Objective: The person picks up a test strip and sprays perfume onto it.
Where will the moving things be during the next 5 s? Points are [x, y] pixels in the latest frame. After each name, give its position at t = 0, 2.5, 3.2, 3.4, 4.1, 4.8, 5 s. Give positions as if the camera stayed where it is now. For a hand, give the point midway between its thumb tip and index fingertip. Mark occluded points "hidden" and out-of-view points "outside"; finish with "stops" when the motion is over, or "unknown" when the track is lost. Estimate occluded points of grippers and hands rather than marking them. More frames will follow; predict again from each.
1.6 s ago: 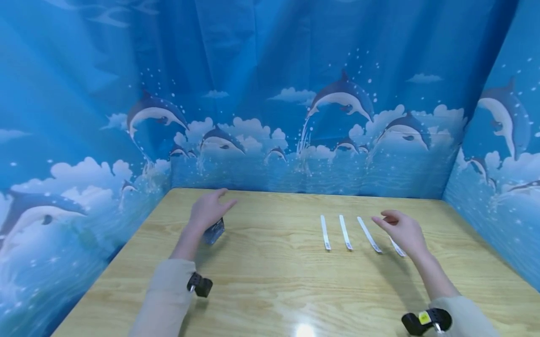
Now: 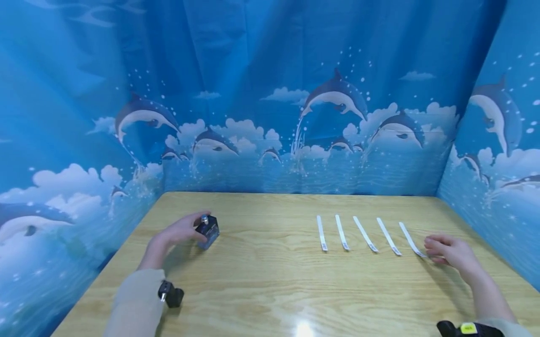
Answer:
dark glass perfume bottle: [208, 232] [213, 229] [230, 218] [235, 217] [246, 216] [254, 217] [256, 218]
white paper test strip: [410, 241] [407, 231] [396, 227] [391, 225] [378, 226] [363, 226] [359, 227]
left hand: [207, 226] [215, 221] [233, 210] [239, 208] [250, 208] [261, 204] [265, 206]
right hand: [427, 240] [413, 249] [400, 242] [395, 241] [382, 241] [366, 240] [361, 240]

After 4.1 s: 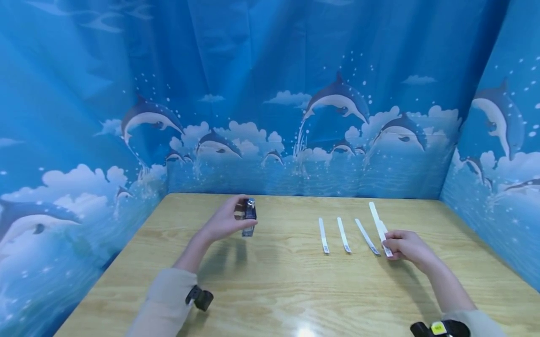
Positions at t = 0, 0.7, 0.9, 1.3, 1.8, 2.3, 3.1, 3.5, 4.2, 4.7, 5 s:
dark glass perfume bottle: [249, 217] [256, 218] [259, 219] [265, 225] [269, 229] [276, 232] [280, 232] stops
white paper test strip: [380, 228] [365, 228] [360, 229] [350, 230] [337, 234] [325, 240] stops
left hand: [253, 209] [264, 205] [267, 207] [276, 212] [282, 219] [289, 224] [293, 226] stops
right hand: [384, 244] [368, 242] [363, 243] [352, 243] [341, 247] [329, 250] [324, 248] stops

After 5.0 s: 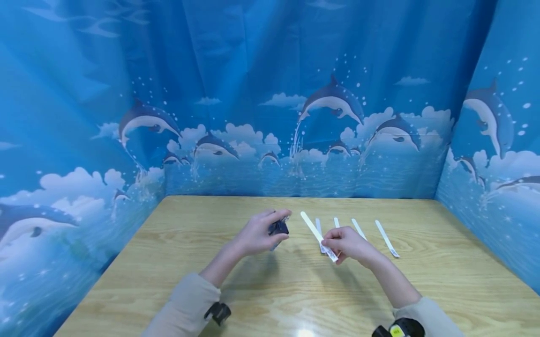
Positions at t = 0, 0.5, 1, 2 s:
white paper test strip: [319, 237] [319, 235] [320, 235] [343, 231]
right hand: [322, 246] [322, 245] [322, 244] [347, 242]

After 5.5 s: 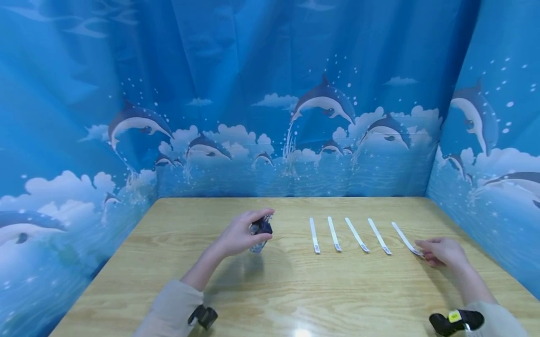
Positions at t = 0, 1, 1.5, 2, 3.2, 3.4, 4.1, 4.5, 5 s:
white paper test strip: [379, 237] [379, 237] [378, 237] [375, 233] [370, 225] [368, 224] [349, 228] [333, 232] [315, 239]

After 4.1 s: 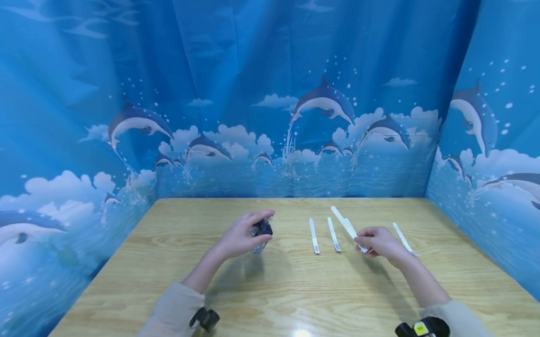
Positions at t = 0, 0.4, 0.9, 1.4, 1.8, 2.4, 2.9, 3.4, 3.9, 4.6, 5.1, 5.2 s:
white paper test strip: [348, 228] [334, 232] [315, 238] [307, 237] [305, 235] [306, 235] [308, 233] [308, 233] [308, 232] [312, 230] [322, 226] [325, 226]
right hand: [354, 241] [339, 242] [323, 247] [315, 247] [313, 245] [314, 243] [315, 242] [315, 241] [315, 241] [320, 239] [328, 236] [331, 236]

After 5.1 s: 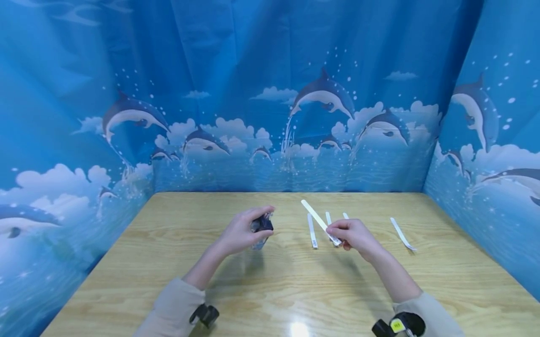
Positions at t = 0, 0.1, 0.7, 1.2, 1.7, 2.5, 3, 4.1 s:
white paper test strip: [321, 222] [323, 222] [346, 219] [366, 217] [376, 222] [377, 230] [377, 231] [373, 226]
right hand: [327, 232] [329, 231] [352, 228] [371, 230] [381, 236] [382, 242] stops

